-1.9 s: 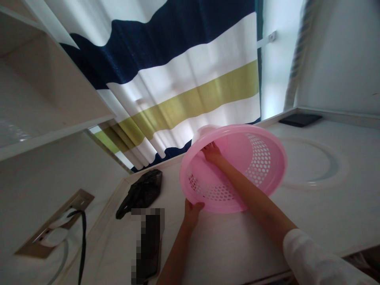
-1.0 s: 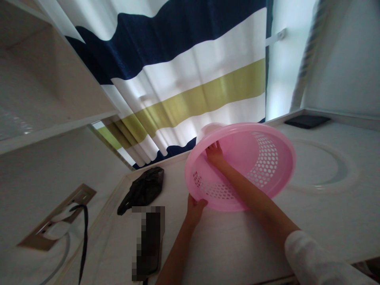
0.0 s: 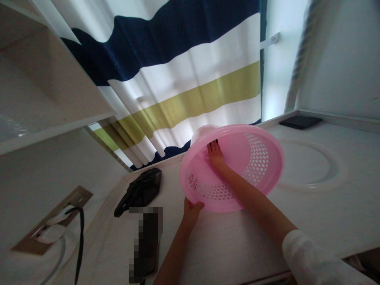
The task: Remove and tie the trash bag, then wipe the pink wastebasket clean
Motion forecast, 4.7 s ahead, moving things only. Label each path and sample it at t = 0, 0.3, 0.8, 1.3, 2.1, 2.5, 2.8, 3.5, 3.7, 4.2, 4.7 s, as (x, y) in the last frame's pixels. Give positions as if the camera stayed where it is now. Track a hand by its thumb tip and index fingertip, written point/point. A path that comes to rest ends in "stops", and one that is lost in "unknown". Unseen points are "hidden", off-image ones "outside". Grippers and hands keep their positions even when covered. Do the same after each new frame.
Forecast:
black wiping cloth: (213, 144) (201, 152) (201, 152) (207, 150) (224, 145) (224, 149) (210, 161) (205, 160) stops
right hand: (209, 151)/(209, 142) (201, 159)/(195, 154) (201, 158)/(196, 154) (203, 156)/(199, 149) (218, 152)/(223, 147) (217, 154)/(220, 151) (210, 158)/(213, 156) (204, 159)/(207, 159) (204, 159)/(206, 159) (203, 160)/(202, 157) (202, 161)/(198, 156)

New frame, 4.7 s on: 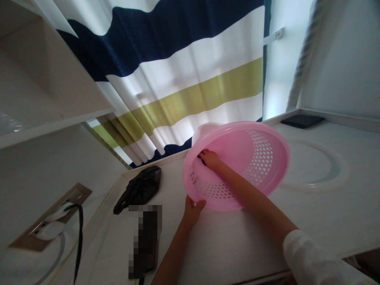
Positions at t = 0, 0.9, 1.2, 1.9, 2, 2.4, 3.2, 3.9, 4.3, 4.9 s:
pink plastic wastebasket: (230, 159) (229, 158) (228, 157) (229, 156) (228, 157) (229, 157) (225, 157) (221, 163) (218, 164) (218, 165)
black wiping cloth: (202, 158) (219, 178) (214, 184) (214, 185) (213, 185) (215, 183) (230, 164) (282, 110) (263, 116) (232, 135)
left hand: (206, 200)/(199, 185) (201, 200)/(193, 187) (201, 199)/(192, 184) (201, 200)/(192, 186) (201, 200)/(192, 185) (201, 200)/(193, 186) (198, 200)/(190, 186) (190, 197)/(178, 186) (189, 197)/(177, 186) (195, 197)/(179, 186)
right hand: (202, 159)/(199, 154) (205, 183)/(202, 179) (199, 186)/(199, 183) (199, 184)/(200, 184) (200, 184)/(200, 184) (202, 180)/(203, 179) (214, 159)/(222, 161) (295, 85)/(281, 87) (275, 89)/(264, 102) (235, 116)/(226, 114)

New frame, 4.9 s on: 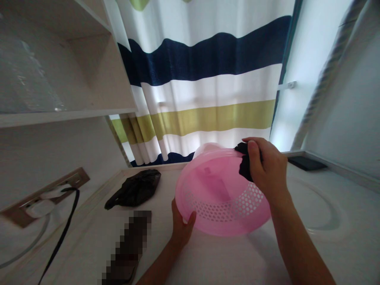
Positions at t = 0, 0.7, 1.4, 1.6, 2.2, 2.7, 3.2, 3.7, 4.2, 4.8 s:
pink plastic wastebasket: (221, 184) (219, 182) (217, 179) (215, 178) (214, 176) (211, 174) (211, 175) (209, 181) (208, 163) (220, 173)
black wiping cloth: (245, 161) (187, 174) (266, 210) (263, 230) (226, 244) (193, 227) (170, 184) (202, 170) (228, 212) (212, 240)
right hand: (252, 146)/(242, 142) (174, 190)/(170, 181) (269, 197)/(273, 185) (261, 211)/(269, 215) (215, 226)/(220, 227) (188, 217)/(193, 216) (174, 191)/(165, 182) (200, 162)/(198, 152) (226, 200)/(220, 190) (210, 249)/(221, 252)

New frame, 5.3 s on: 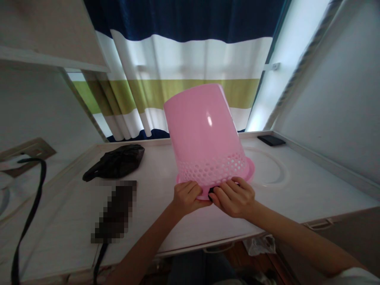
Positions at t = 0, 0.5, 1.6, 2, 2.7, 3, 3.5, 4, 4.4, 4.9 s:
pink plastic wastebasket: (207, 141) (206, 142) (198, 146) (190, 143) (184, 148) (182, 148) (186, 146) (188, 144) stops
black wiping cloth: (213, 192) (222, 199) (222, 196) (208, 194) (224, 197) (223, 195) (232, 192) (234, 193) (227, 198) (227, 197)
left hand: (210, 199)/(197, 198) (207, 200)/(195, 199) (179, 195)/(175, 181) (212, 201)/(207, 196) (172, 217)/(174, 216) (169, 200)/(167, 216) (168, 194)/(162, 212) (159, 189)/(155, 209) (162, 186)/(160, 202) (156, 183)/(158, 194)
right hand: (212, 194)/(220, 197) (221, 191)/(226, 196) (222, 184)/(227, 191) (209, 188)/(216, 197) (226, 194)/(228, 195) (228, 199)/(225, 196) (240, 187)/(232, 189) (235, 183)/(234, 188) (227, 197)/(226, 196) (230, 191)/(228, 195)

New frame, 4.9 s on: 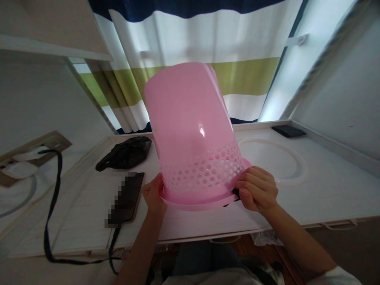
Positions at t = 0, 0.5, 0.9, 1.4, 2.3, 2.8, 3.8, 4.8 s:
black wiping cloth: (236, 194) (240, 193) (216, 211) (237, 204) (232, 209) (229, 212) (223, 205) (213, 206)
left hand: (161, 176)/(163, 186) (144, 177)/(150, 184) (201, 208)/(200, 201) (163, 204)/(160, 200) (193, 206)/(192, 211) (188, 206)/(186, 211) (185, 209)/(172, 210) (191, 208)/(184, 211)
right hand: (239, 188)/(237, 192) (242, 176)/(244, 185) (211, 190)/(223, 200) (231, 182)/(238, 192) (207, 203)/(217, 205) (224, 189)/(230, 199) (230, 198)/(228, 201) (211, 197)/(221, 205)

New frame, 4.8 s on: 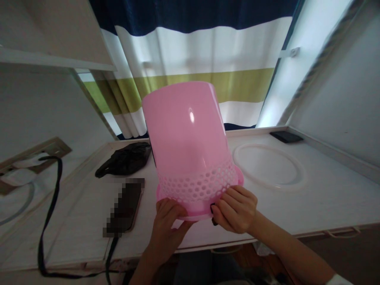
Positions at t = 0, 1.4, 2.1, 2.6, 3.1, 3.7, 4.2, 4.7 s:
pink plastic wastebasket: (191, 149) (191, 156) (190, 156) (188, 157) (188, 156) (187, 154) (182, 153) (181, 154)
black wiping cloth: (214, 214) (222, 226) (219, 228) (217, 230) (217, 229) (215, 230) (215, 225) (224, 224)
left hand: (191, 216)/(184, 219) (193, 204)/(195, 202) (205, 234)/(197, 237) (189, 208)/(189, 206) (195, 248)/(198, 255) (207, 231)/(208, 226) (202, 228)/(201, 229) (198, 229)/(195, 234)
right hand: (212, 204)/(222, 213) (220, 208)/(229, 219) (217, 210)/(226, 220) (215, 212)/(224, 222) (214, 212)/(223, 221) (212, 212)/(221, 222) (216, 211)/(222, 220) (223, 203)/(226, 213)

